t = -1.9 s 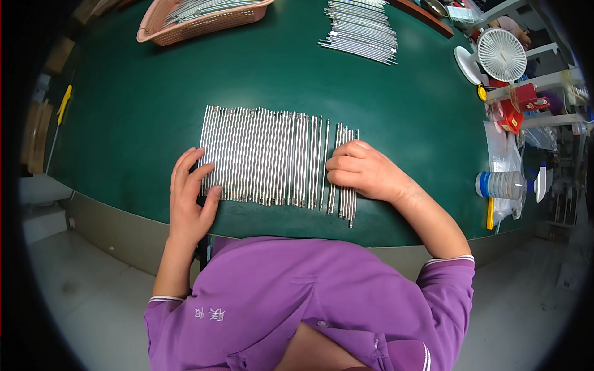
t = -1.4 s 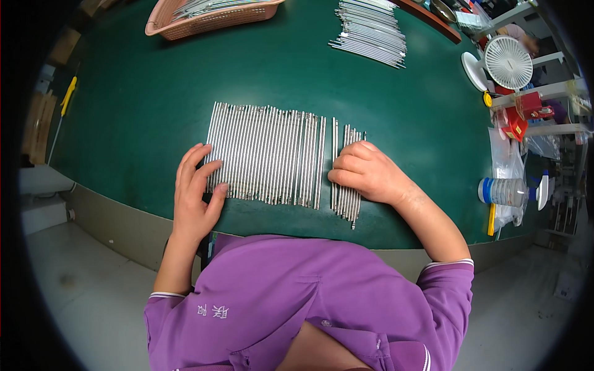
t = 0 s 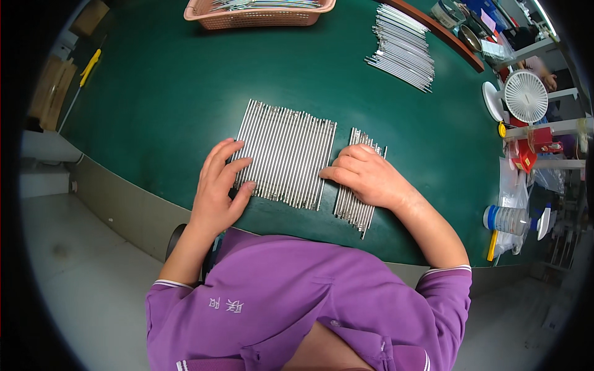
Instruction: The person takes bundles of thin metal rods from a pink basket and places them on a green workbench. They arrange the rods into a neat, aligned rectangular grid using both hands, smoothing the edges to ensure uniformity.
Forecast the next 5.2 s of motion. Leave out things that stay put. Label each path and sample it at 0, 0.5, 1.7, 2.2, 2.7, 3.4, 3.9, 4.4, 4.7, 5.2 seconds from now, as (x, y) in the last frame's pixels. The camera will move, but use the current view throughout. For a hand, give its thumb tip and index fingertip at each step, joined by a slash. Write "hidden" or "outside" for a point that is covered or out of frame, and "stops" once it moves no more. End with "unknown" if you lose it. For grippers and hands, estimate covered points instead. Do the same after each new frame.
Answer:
bundle of thin metal rods: (360, 182) (355, 181) (351, 180) (347, 179) (345, 178) (342, 176) (337, 175) stops
row of thin metal rods: (283, 155) (280, 154) (276, 153) (271, 151) (269, 151) (266, 150) hidden hidden hidden (260, 147)
right hand: (344, 181)/(330, 176) (336, 185)/(331, 181) (334, 179)/(323, 175) (328, 179)/(319, 176) (323, 174)/(309, 172) (316, 174)/(299, 168) (309, 174)/(302, 170) (306, 174)/(298, 170) (307, 172)/(289, 168) (307, 173)/(296, 171)

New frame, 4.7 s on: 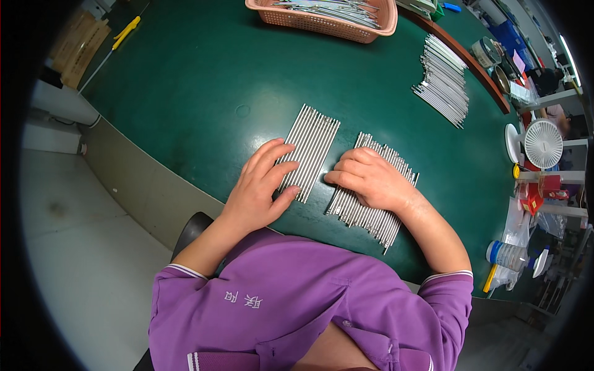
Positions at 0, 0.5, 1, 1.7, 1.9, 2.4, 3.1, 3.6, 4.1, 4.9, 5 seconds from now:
bundle of thin metal rods: (373, 192) (373, 191) (372, 193) (374, 192) (374, 193) (373, 192) (372, 192) (375, 192) (380, 195) (379, 177) (380, 179)
right hand: (346, 185)/(331, 178) (346, 185)/(336, 182) (343, 181)/(325, 173) (346, 184)/(346, 181) (347, 182)/(347, 179) (351, 183)/(351, 184) (348, 183)/(346, 182) (345, 182)/(344, 180) (379, 184)/(366, 172) (387, 191)/(391, 170) (387, 193)/(390, 171)

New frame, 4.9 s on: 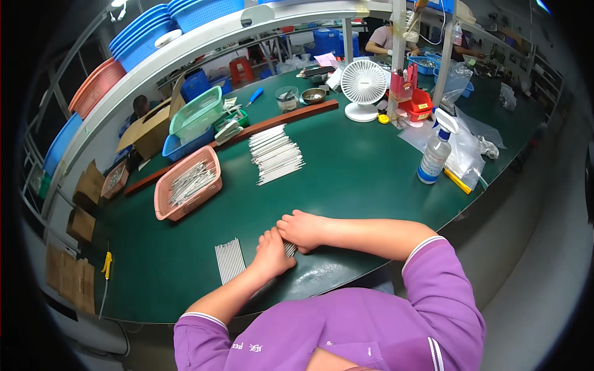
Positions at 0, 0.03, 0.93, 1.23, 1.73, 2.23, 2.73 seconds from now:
bundle of thin metal rods: (288, 244) (289, 244) (297, 238) (333, 211) (321, 220) (322, 219) (332, 227)
left hand: (290, 260)/(276, 231) (290, 260)/(278, 233) (293, 249)/(304, 219) (333, 227)/(324, 182) (346, 226)/(340, 217) (344, 217)/(336, 217) (337, 209)/(341, 217)
right hand: (301, 245)/(289, 234) (302, 246)/(289, 235) (297, 247)/(298, 233) (316, 226)/(316, 208) (313, 235)/(311, 221) (319, 236)/(321, 227) (327, 252)/(331, 246)

